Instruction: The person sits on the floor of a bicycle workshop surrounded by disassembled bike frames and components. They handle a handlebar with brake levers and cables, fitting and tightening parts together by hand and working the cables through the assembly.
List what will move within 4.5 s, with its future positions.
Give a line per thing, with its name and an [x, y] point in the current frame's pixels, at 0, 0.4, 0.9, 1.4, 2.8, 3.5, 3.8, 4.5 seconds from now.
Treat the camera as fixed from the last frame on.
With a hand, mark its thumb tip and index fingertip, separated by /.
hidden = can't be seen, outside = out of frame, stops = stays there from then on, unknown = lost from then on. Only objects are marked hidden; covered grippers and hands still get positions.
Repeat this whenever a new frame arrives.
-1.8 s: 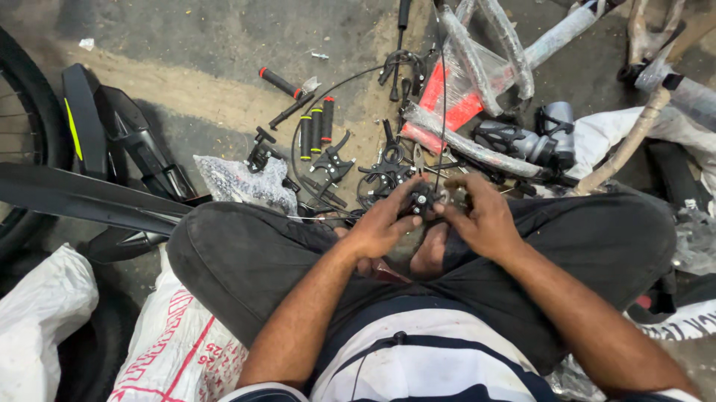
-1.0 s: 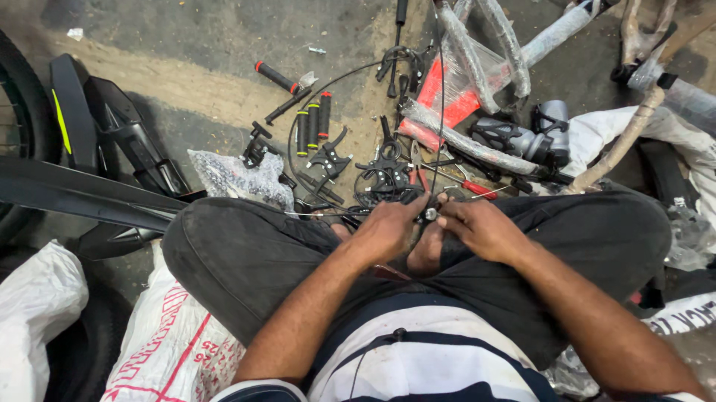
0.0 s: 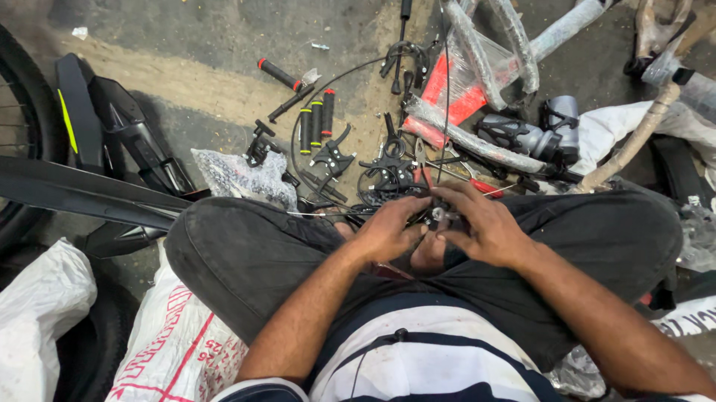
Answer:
black brake caliper: [430, 216] [431, 210] [429, 196] [421, 201] [427, 203] [410, 209] [411, 204] [403, 198]
small silver wrench: [446, 219] [446, 214] [456, 200] [438, 213] [434, 224] [424, 214] [425, 211] [441, 186]
left hand: [425, 229]/[431, 200] [428, 225]/[431, 204] [426, 214]/[422, 196] [420, 212]/[417, 193] [426, 206]/[431, 192] [396, 175]/[425, 177] [400, 179]/[425, 177] [391, 169]/[417, 174]
right hand: [447, 235]/[438, 193] [440, 231]/[430, 189] [440, 212]/[445, 180] [441, 210]/[430, 187] [447, 188]/[436, 183] [417, 200]/[415, 187] [418, 202]/[421, 191] [452, 196]/[441, 178]

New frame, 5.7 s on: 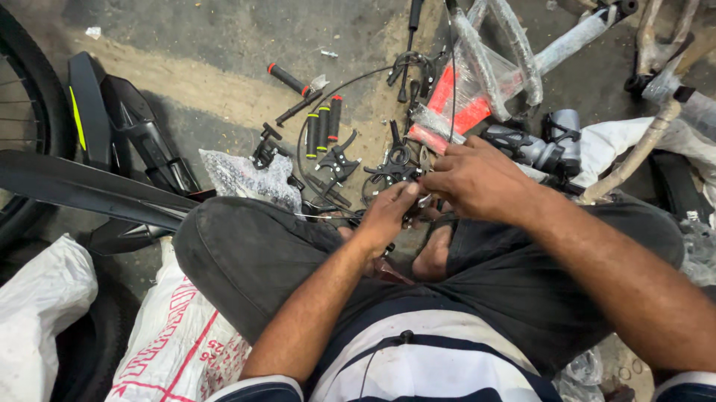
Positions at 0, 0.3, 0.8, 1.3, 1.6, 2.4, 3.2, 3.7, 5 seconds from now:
black brake caliper: [414, 205] [411, 209] [414, 210] [420, 216] [420, 223] [401, 204] [396, 196] [396, 194] [403, 189]
small silver wrench: [431, 195] [434, 203] [433, 204] [433, 208] [437, 220] [481, 205] [414, 221] [413, 213] [430, 190]
left hand: [414, 186]/[430, 192] [410, 185]/[423, 192] [416, 185]/[430, 197] [426, 201]/[426, 212] [427, 203]/[426, 216] [385, 167]/[406, 184] [373, 164]/[381, 171] [376, 162]/[380, 169] [392, 171]/[411, 191]
right hand: [441, 202]/[432, 190] [435, 204]/[448, 194] [444, 205]/[448, 193] [440, 210]/[443, 197] [432, 218]/[446, 211] [463, 196]/[455, 204] [403, 217]/[402, 202] [406, 215]/[404, 203] [429, 206]/[422, 207]

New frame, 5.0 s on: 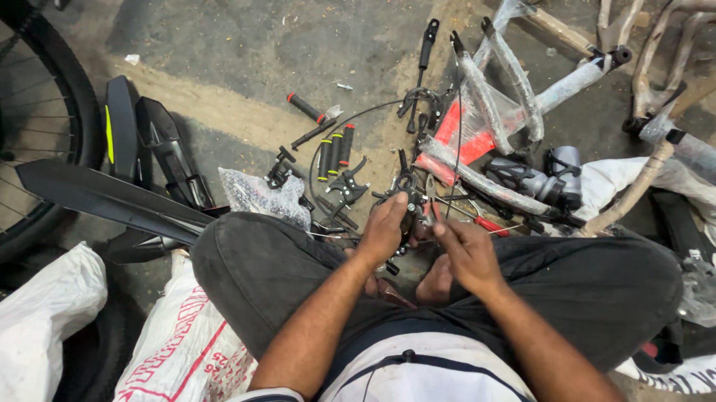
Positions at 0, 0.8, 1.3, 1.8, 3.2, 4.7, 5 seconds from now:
black brake caliper: [411, 212] [426, 242] [416, 237] [419, 234] [419, 230] stops
small silver wrench: [436, 214] [453, 237] [427, 234] [431, 219] [429, 225] [426, 235] [434, 221]
left hand: [400, 195]/[417, 215] [428, 225]/[425, 240] [411, 198]/[445, 214] [412, 198]/[448, 199] [418, 214]/[431, 203] [414, 203]/[419, 213] [417, 204]/[423, 211]
right hand: [435, 229]/[428, 230] [454, 249]/[461, 241] [436, 240]/[426, 220] [435, 223]/[435, 197] [434, 231]/[429, 211] [421, 233]/[420, 230] [447, 227]/[445, 213]

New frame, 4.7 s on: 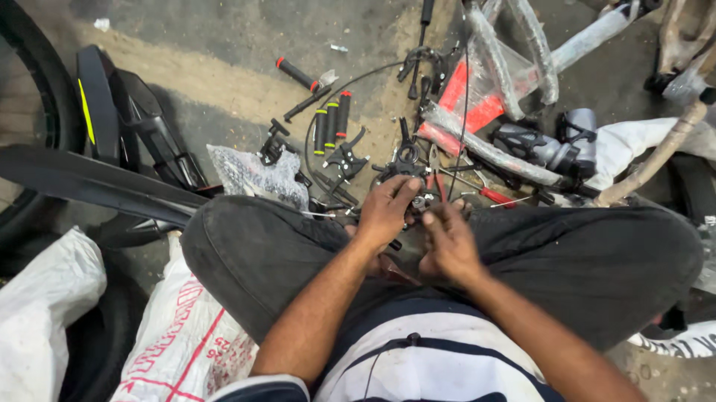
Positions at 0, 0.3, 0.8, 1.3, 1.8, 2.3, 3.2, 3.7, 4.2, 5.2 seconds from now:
small silver wrench: [430, 212] [438, 198] [429, 190] [426, 203] [431, 188] [432, 188] [430, 191] [426, 194] [432, 188] [466, 180]
left hand: [416, 180]/[422, 190] [419, 181]/[426, 187] [418, 183]/[422, 192] [413, 169]/[421, 176] [420, 176]/[426, 180] [421, 173]/[428, 175] [424, 178]/[428, 179] [414, 167]/[417, 168] [422, 176]/[427, 176] [398, 167]/[406, 167]
right hand: [424, 211]/[422, 207] [451, 204]/[450, 189] [438, 204]/[438, 192] [426, 207]/[424, 203] [436, 193]/[442, 182] [441, 194]/[445, 181] [441, 202]/[437, 189] [424, 197]/[426, 199] [444, 196]/[438, 182] [457, 170]/[439, 162]

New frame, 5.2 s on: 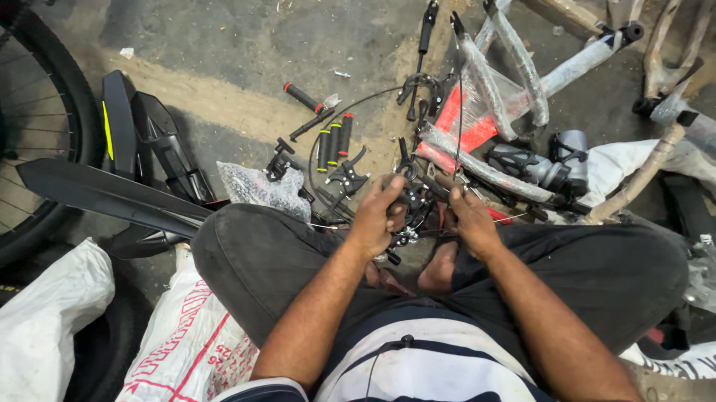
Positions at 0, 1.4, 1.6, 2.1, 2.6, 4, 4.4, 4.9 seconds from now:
black brake caliper: [414, 205] [427, 206] [450, 212] [414, 202] [421, 211] [434, 213] [437, 222] [439, 222]
small silver wrench: [461, 195] [467, 234] [491, 238] hidden hidden [458, 197] [465, 204] [462, 217]
left hand: [396, 182]/[404, 182] [417, 198]/[398, 169] [432, 258]/[435, 188] [425, 210]/[426, 186] [425, 229]/[418, 174] [452, 258]/[441, 179] [448, 271]/[451, 200] [452, 273]/[452, 199]
right hand: [451, 186]/[435, 178] [453, 189]/[440, 193] [452, 194]/[443, 200] [433, 193]/[426, 210] [425, 216]/[412, 218] [480, 210]/[457, 189] [484, 217]/[461, 200] [461, 217]/[457, 218]

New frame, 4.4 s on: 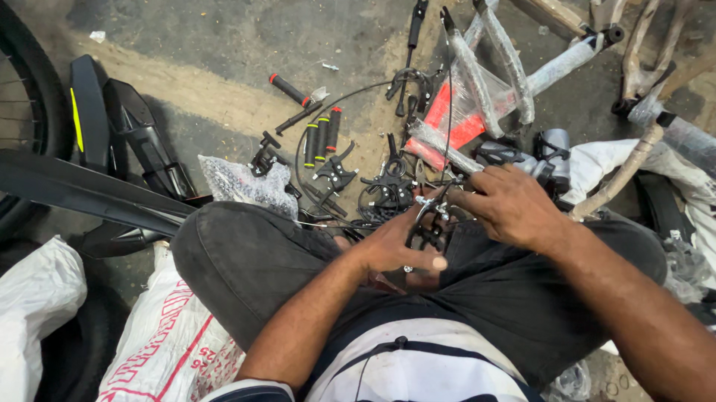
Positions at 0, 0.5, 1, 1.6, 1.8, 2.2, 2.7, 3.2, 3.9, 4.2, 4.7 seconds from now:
black brake caliper: [428, 219] [431, 219] [430, 220] [429, 222] [428, 222] [432, 225] [431, 224] [168, 185] hidden hidden hidden
small silver wrench: [456, 201] [453, 214] [461, 208] [453, 219] [450, 222] [466, 213] [457, 217] [435, 195] [433, 186] [452, 168] [430, 189]
left hand: [441, 268]/[442, 197] [444, 270]/[444, 196] [443, 269]/[437, 193] [437, 273]/[439, 190] [438, 271]/[442, 191] [441, 275]/[444, 199] [443, 276]/[438, 222] [236, 210]/[161, 161] [174, 176]/[102, 173] [240, 119]/[204, 85] [295, 168]/[291, 133]
right hand: [475, 214]/[453, 197] [451, 214]/[447, 215] [481, 219]/[472, 203] [459, 224]/[450, 220] [454, 229]/[443, 228] [485, 226]/[466, 209] [467, 227]/[465, 215] [448, 202]/[449, 193] [440, 191]/[436, 182] [449, 168]/[454, 168] [424, 195]/[430, 186]

